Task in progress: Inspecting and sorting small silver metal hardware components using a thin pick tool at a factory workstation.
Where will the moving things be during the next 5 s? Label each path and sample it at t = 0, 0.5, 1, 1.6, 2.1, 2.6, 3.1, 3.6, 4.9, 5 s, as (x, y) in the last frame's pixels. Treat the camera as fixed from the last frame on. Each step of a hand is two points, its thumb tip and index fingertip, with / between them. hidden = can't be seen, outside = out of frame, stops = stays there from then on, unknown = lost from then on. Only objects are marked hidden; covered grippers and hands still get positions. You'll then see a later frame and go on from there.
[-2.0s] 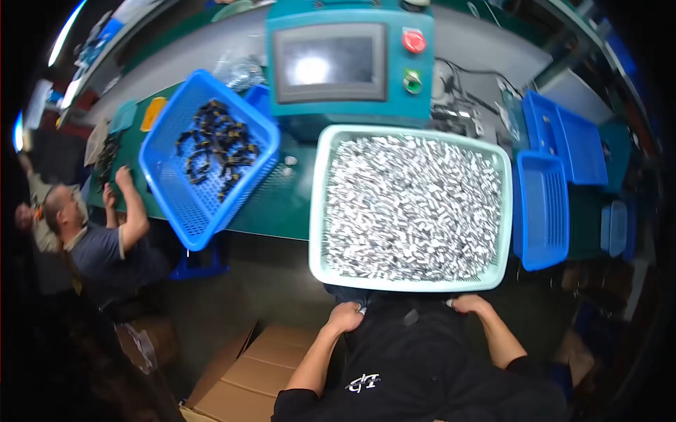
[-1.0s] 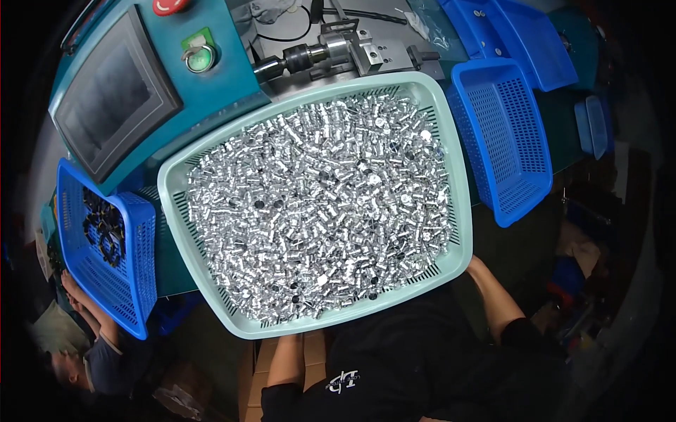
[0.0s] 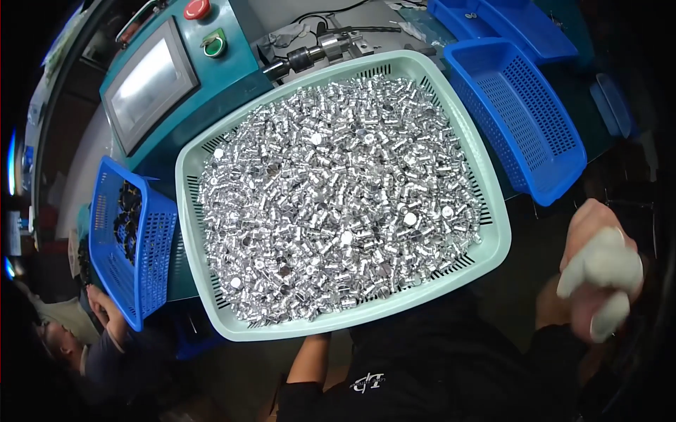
left hand: (320, 289)/(329, 277) (349, 303)/(350, 298) (337, 297)/(338, 284) (213, 330)/(208, 324) (185, 300)/(184, 283) (197, 290)/(191, 279) (201, 291)/(194, 282) (207, 281)/(197, 276) (324, 200)/(283, 151) (310, 217)/(280, 181)
right hand: (589, 313)/(572, 284) (595, 396)/(589, 390) (513, 151)/(509, 126) (413, 133)/(400, 114) (471, 140)/(463, 124) (492, 140)/(482, 123) (450, 150)/(436, 113) (431, 142)/(424, 126) (342, 109)/(346, 143) (315, 153)/(316, 188)

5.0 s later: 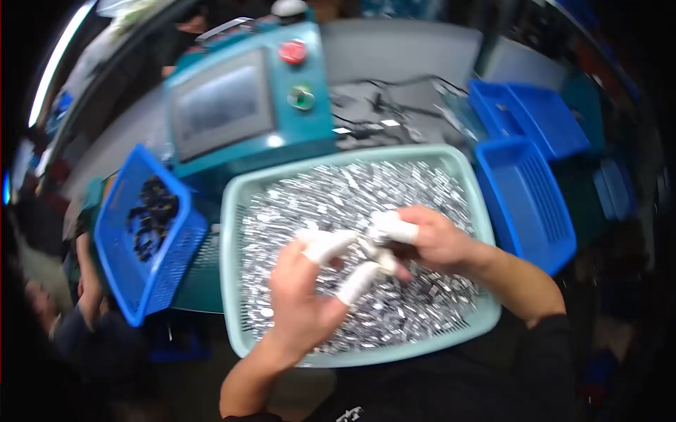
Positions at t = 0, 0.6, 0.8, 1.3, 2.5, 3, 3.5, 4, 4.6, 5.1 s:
small silver metal component: (367, 245) (372, 263) (370, 260) (369, 257) hidden hidden hidden hidden hidden hidden
left hand: (366, 272)/(355, 242) (372, 279)/(369, 258) (370, 275)/(369, 252) (369, 271)/(366, 239) (354, 263)/(347, 250) (351, 269)/(341, 247) (251, 297)/(233, 283) (256, 291)/(249, 287) (258, 298)/(257, 305) (251, 297)/(251, 304)
right hand: (380, 226)/(371, 251) (379, 252)/(370, 275) (383, 255)/(370, 274) (380, 254)/(370, 272) (386, 240)/(379, 237) (402, 220)/(396, 215) (443, 134)/(439, 139) outside outside outside

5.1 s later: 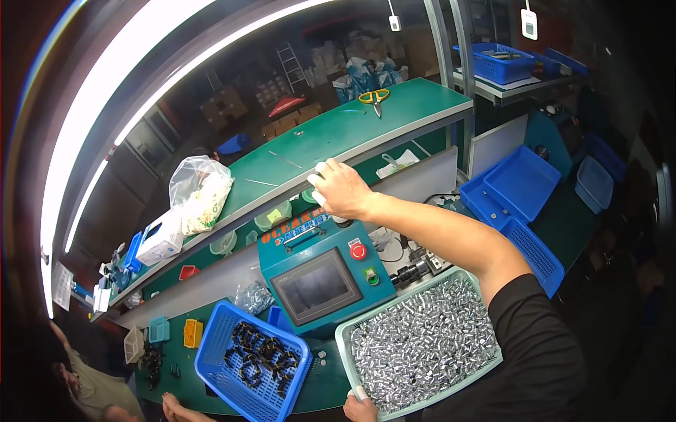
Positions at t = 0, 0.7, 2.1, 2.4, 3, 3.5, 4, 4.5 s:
left hand: (360, 389)/(358, 393) (372, 382)/(357, 377) (370, 405)/(368, 402) outside/(344, 415) (232, 419)/(231, 413) (153, 359)/(150, 354) (240, 391)/(240, 386) outside
right hand: (319, 194)/(315, 179) (284, 201)/(293, 164) (293, 182)/(273, 163) (285, 263)/(277, 241) (300, 381)/(296, 370) (295, 397)/(297, 386) (291, 402)/(296, 391) outside

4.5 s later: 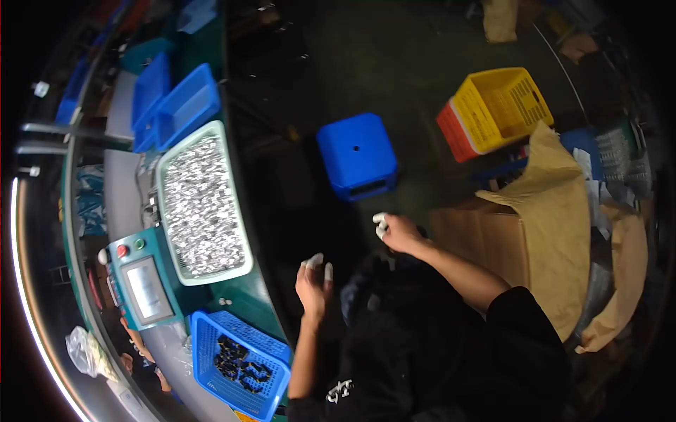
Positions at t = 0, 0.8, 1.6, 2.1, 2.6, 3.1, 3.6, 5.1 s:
left hand: (325, 268)/(319, 260) (371, 165)/(364, 165) (330, 78)/(331, 84) (336, 24)/(335, 30) outside outside outside (117, 25)/(114, 30)
right hand: (379, 231)/(375, 222) (473, 170)/(475, 164) (418, 31)/(417, 33) outside outside outside outside outside

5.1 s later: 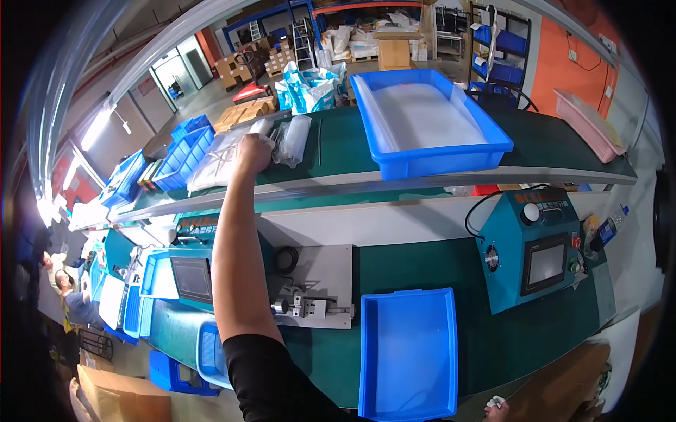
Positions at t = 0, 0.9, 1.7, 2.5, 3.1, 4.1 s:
thin metal pick: hidden (272, 141) outside outside outside (146, 366)
left hand: (266, 144)/(263, 143) (266, 159)/(264, 166) outside unknown
right hand: (491, 402)/(492, 398) (488, 393)/(489, 389) outside outside outside (146, 370)/(151, 372)

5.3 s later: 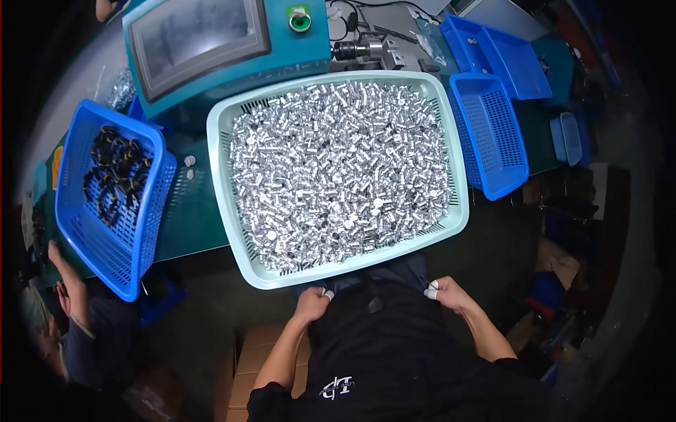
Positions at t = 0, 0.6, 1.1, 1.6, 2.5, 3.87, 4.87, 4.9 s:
thin metal pick: hidden hidden hidden (437, 155) (337, 191) (354, 223) (241, 260) (232, 260)
small silver metal component: hidden hidden hidden hidden (300, 209) (308, 221) (230, 256) (223, 255)
left hand: (331, 294)/(326, 298) (328, 274)/(328, 267) (275, 276)/(279, 266) (347, 226)/(346, 212) (307, 226)/(294, 190) (326, 234)/(293, 203) (245, 255)/(223, 252) (238, 255)/(217, 253)
right hand: (425, 291)/(430, 298) (454, 245)/(458, 260) (453, 259)/(454, 265) (457, 180)/(446, 177) (376, 196)/(371, 193) (387, 225)/(387, 215) (268, 251)/(270, 246) (256, 252)/(258, 244)

